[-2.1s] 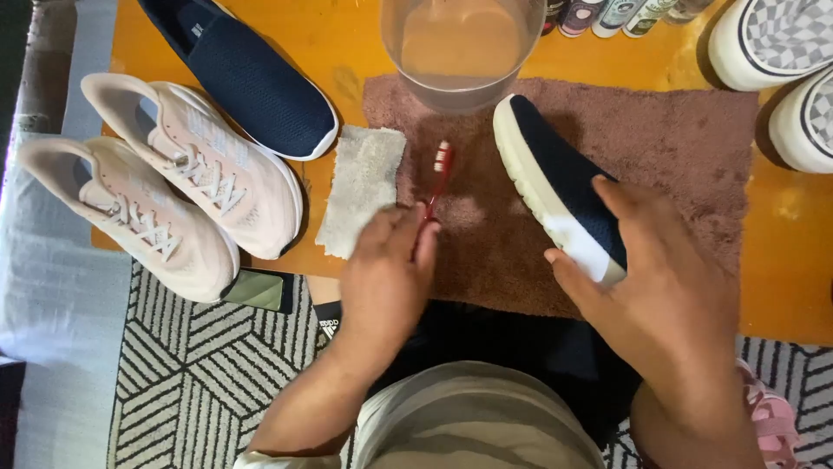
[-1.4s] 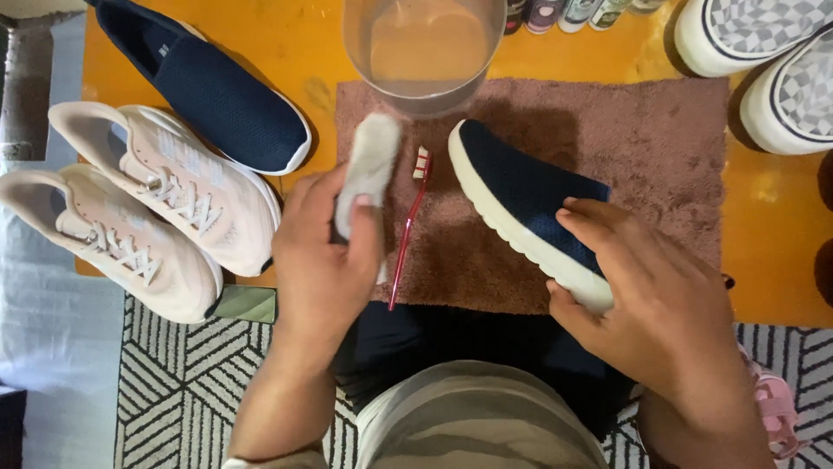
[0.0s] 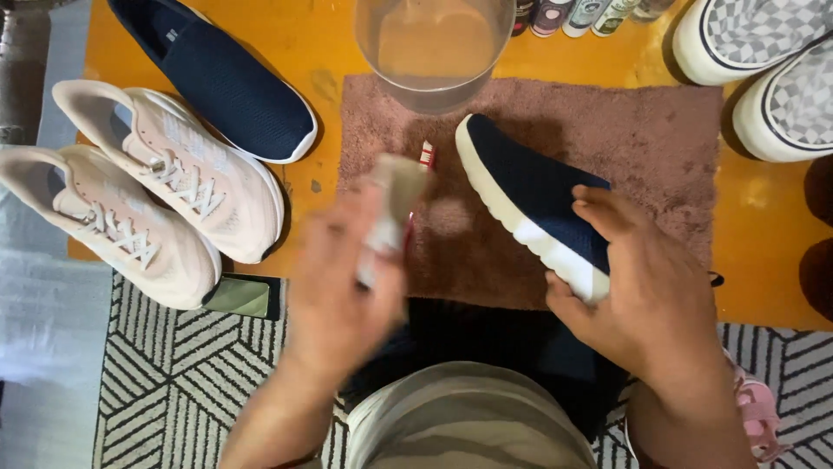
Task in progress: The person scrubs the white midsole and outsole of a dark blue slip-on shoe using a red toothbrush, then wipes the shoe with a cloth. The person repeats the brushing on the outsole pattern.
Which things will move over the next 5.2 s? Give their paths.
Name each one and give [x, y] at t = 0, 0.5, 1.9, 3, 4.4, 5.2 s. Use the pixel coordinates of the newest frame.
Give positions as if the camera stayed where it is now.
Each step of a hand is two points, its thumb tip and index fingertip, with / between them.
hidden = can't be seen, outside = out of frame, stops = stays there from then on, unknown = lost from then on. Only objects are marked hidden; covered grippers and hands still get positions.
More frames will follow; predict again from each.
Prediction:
red toothbrush: [411, 221] [411, 221] [379, 234] [453, 274] [422, 257] [455, 284]
small gray cloth: [394, 208] [347, 197] [353, 193] stops
dark blue slip-on shoe: [540, 206] [553, 212] [501, 195] [490, 200] stops
left hand: [374, 252]/[370, 190] [393, 243]/[350, 182] [369, 255]/[368, 230] [445, 293]/[439, 279] [413, 272]/[413, 256] [449, 297]/[446, 288]
right hand: [556, 280]/[577, 205] [558, 304]/[587, 235] [533, 283]/[544, 253] [535, 292]/[544, 274] stops

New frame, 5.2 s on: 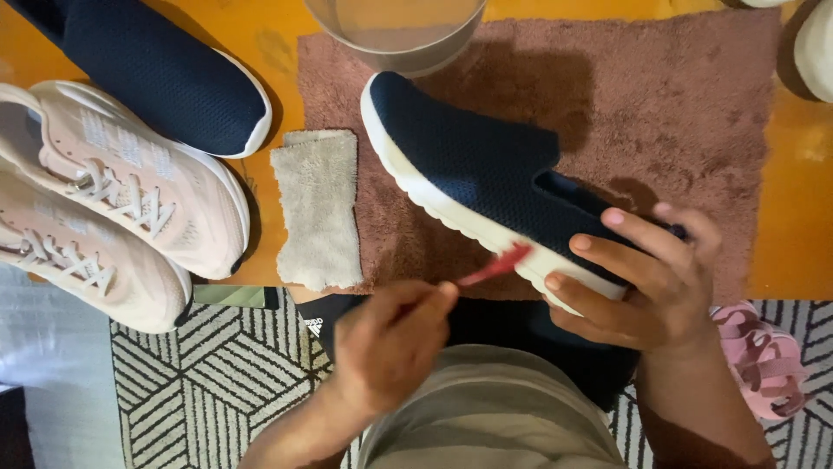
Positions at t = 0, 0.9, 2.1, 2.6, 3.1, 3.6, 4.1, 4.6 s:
red toothbrush: [454, 285] [475, 296] [447, 280] [467, 297] [456, 289] [450, 284] [469, 298] [448, 276]
left hand: [448, 304]/[444, 293] [463, 303]/[457, 310] [429, 290]/[436, 276] [457, 311]/[459, 299] [447, 305]/[450, 293] [439, 301]/[444, 284] [457, 317]/[461, 301] [439, 292]/[436, 278]
right hand: [551, 290]/[554, 279] [553, 320]/[594, 282] [553, 300]/[596, 275] [554, 302]/[596, 277] [553, 302]/[598, 275] [556, 295]/[597, 275] [552, 299]/[595, 273] [550, 298]/[594, 273]

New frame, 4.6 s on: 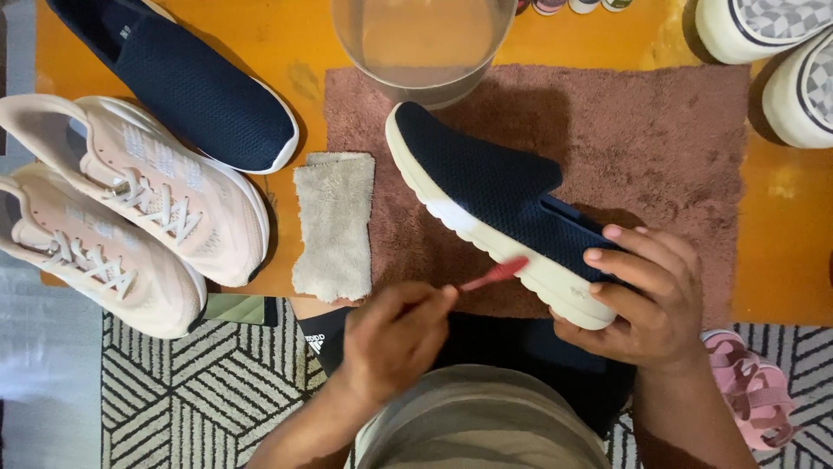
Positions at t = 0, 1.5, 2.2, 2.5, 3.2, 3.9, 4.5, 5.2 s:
red toothbrush: [458, 289] [501, 310] [496, 297] [500, 297] [472, 283] [468, 293] [461, 292] [467, 296]
left hand: [449, 304]/[447, 291] [472, 331]/[491, 311] [474, 318]/[485, 300] [479, 315]/[485, 298] [447, 300]/[458, 285] [450, 310]/[457, 296] [442, 307]/[450, 291] [452, 313]/[458, 295]

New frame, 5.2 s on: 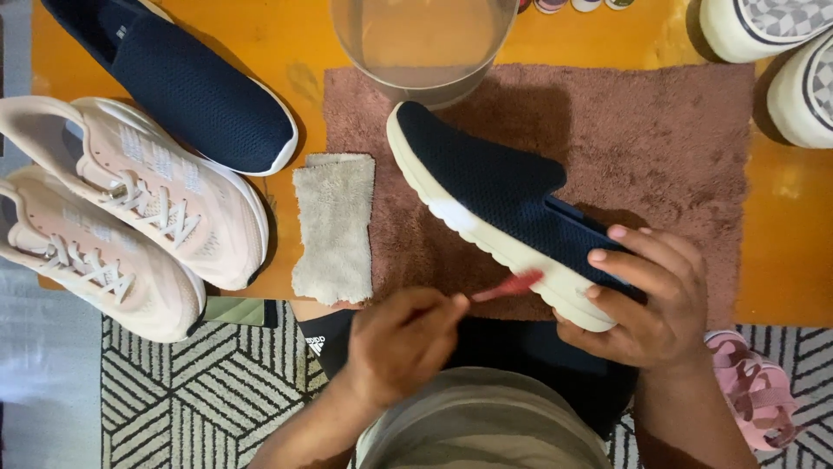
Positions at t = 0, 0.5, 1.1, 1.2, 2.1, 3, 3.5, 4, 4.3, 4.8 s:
red toothbrush: [470, 298] [478, 302] [482, 298] [466, 284] [496, 307] [487, 298] [480, 293] [478, 292] [476, 290] [495, 307]
left hand: [454, 315]/[460, 298] [465, 319]/[465, 304] [455, 315]/[467, 301] [449, 301]/[449, 287] [466, 329]/[483, 310] [467, 318]/[471, 298] [458, 313]/[464, 295] [461, 312]/[461, 297] [457, 308]/[460, 293] [470, 328]/[481, 307]

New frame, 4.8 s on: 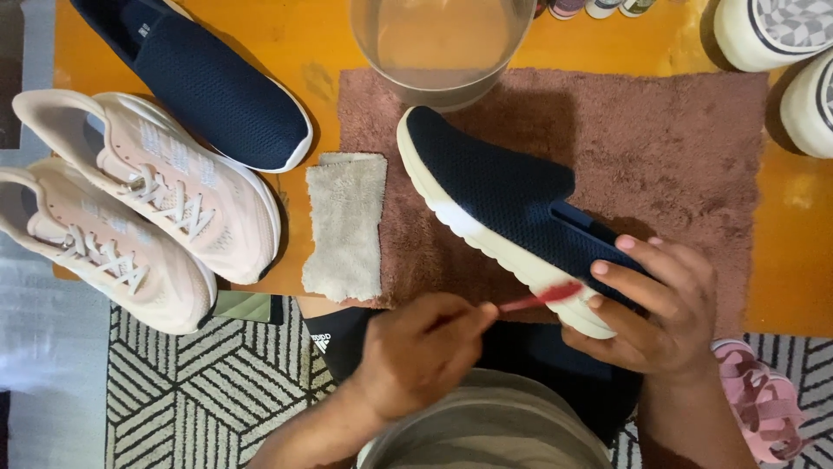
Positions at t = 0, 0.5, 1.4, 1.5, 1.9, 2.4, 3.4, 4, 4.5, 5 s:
red toothbrush: [502, 307] [489, 293] [490, 295] [485, 293] [501, 313] [487, 297] [480, 292] [475, 293] [503, 316] [475, 284]
left hand: [477, 327]/[489, 307] [473, 312]/[469, 300] [468, 313]/[476, 297] [465, 310]/[471, 289] [484, 334]/[490, 311] [471, 312]/[471, 297] [455, 307]/[467, 293] [456, 304]/[463, 292] [477, 336]/[491, 314] [452, 300]/[461, 286]

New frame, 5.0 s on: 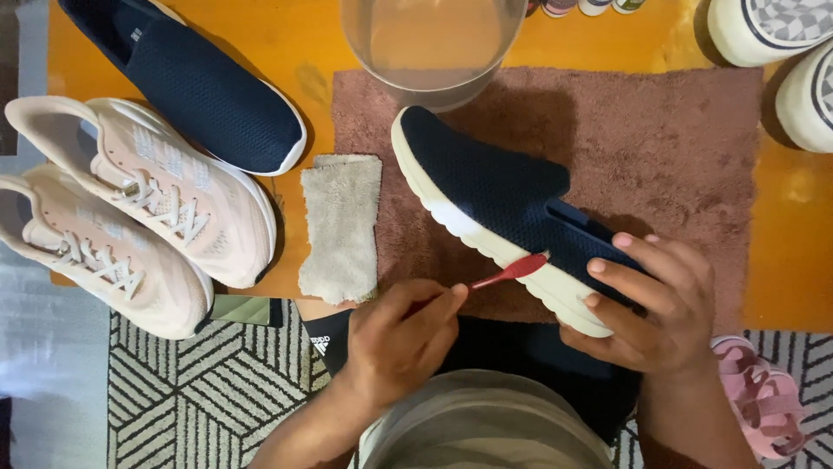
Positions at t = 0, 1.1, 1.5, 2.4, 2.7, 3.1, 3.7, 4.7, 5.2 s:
red toothbrush: [472, 285] [495, 302] [488, 297] [503, 311] [507, 317] [484, 296] [506, 317] [506, 316] [482, 297]
left hand: [450, 302]/[458, 288] [467, 318]/[478, 305] [457, 312]/[472, 300] [475, 331]/[488, 312] [477, 337]/[493, 319] [464, 317]/[474, 302] [475, 337]/[490, 318] [475, 335]/[492, 317] [454, 315]/[468, 299]

